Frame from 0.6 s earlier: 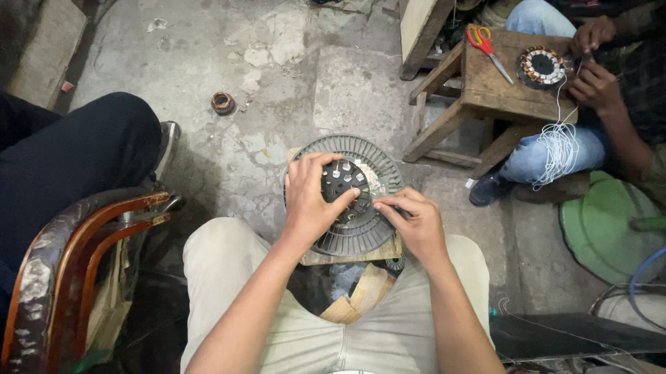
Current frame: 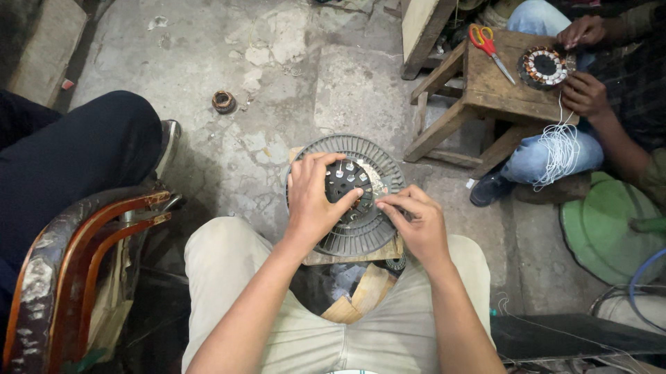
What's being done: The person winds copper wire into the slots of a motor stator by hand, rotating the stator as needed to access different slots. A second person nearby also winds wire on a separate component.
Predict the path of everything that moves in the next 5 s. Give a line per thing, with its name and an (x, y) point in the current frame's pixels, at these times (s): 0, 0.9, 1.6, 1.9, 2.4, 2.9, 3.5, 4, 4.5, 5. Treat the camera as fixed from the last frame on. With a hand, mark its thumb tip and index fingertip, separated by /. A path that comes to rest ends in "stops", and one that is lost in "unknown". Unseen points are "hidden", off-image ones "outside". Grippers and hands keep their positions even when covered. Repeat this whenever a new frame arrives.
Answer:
round black motor stator: (344, 189) (353, 196) (356, 200) (348, 193) (348, 190) (353, 192) (353, 192) (352, 191) (359, 199) (356, 197)
left hand: (359, 195)/(340, 158) (371, 213)/(360, 169) (372, 215)/(364, 177) (363, 202)/(349, 166) (363, 196)/(346, 160) (364, 200)/(357, 164) (368, 206)/(357, 167) (367, 205)/(356, 166) (373, 212)/(364, 173) (370, 204)/(361, 172)
right hand: (380, 208)/(379, 198) (382, 201)/(376, 197) (381, 202)/(378, 195) (372, 214)/(377, 209) (376, 214)/(374, 206) (382, 204)/(376, 201) (389, 200)/(385, 196) (379, 196)/(378, 193) (379, 204)/(379, 196) (375, 220)/(382, 214)

